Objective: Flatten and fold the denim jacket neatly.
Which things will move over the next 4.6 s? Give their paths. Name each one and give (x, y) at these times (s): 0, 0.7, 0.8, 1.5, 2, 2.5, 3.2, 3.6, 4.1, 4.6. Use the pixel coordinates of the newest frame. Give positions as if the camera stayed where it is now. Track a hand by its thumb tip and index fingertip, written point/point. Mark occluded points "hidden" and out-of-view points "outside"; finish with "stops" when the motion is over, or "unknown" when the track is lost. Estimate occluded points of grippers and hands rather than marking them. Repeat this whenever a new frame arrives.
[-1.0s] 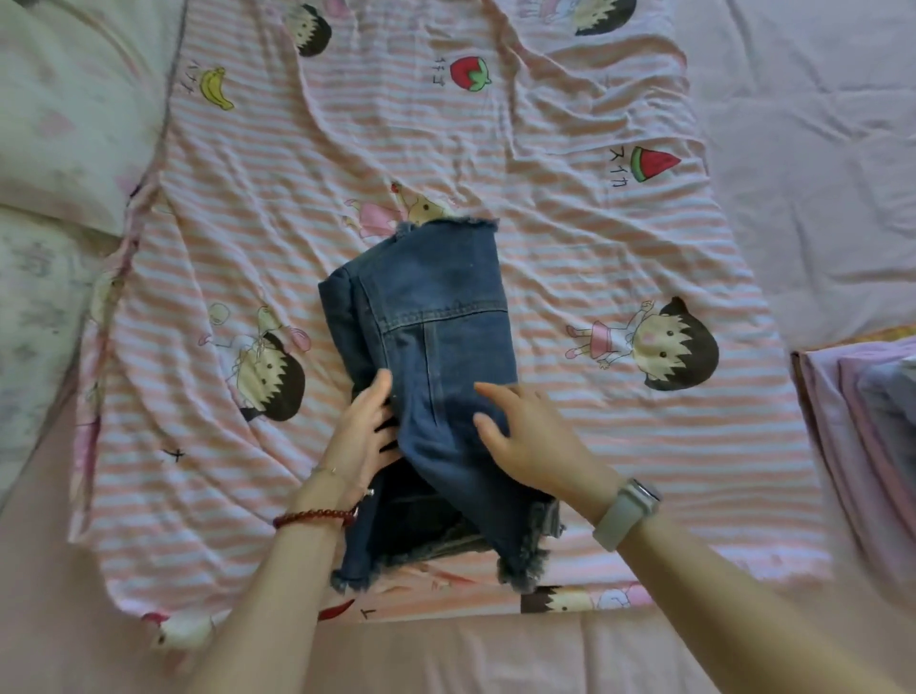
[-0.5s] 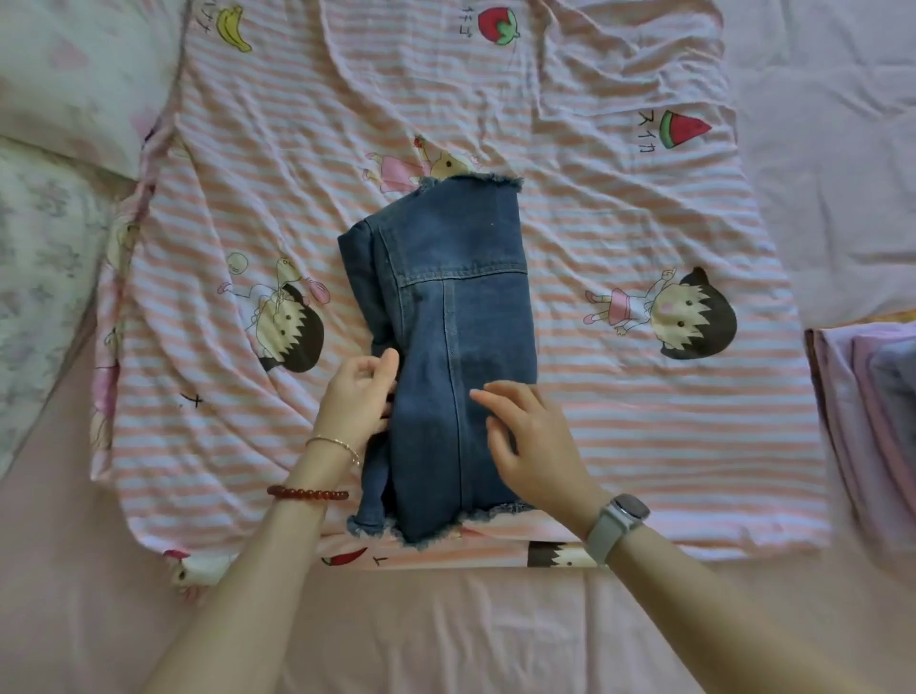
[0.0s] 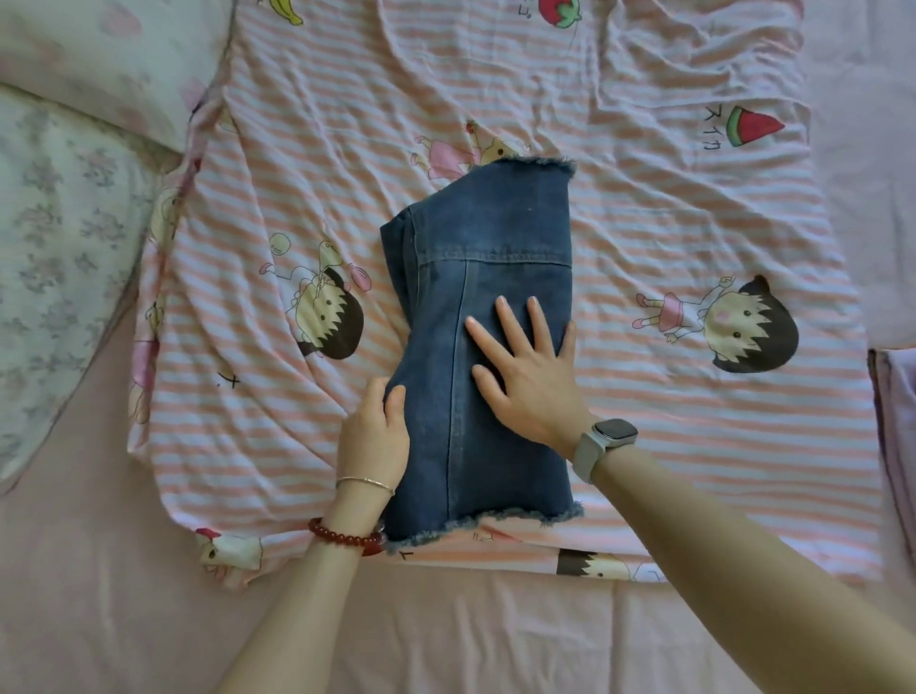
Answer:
blue denim jacket: (467, 355) (476, 354) (483, 351) (495, 354) (474, 454) (510, 462) (496, 462) (489, 467) (538, 566) outside
left hand: (396, 381)/(398, 398) (417, 272)/(382, 272) (426, 259)/(386, 221) (474, 393)/(470, 349) (341, 333)/(338, 310) (500, 495)/(499, 436) (467, 472)/(469, 432) (462, 436)/(424, 403) (482, 523)/(443, 469) outside/(882, 562)
right hand: (474, 360)/(470, 310) (512, 328)/(500, 305) (545, 290)/(546, 270) (545, 258)/(545, 254) (559, 491)/(520, 485) (584, 498)/(554, 484) (526, 419)/(529, 376) (547, 434)/(561, 424) (618, 551)/(648, 499) outside

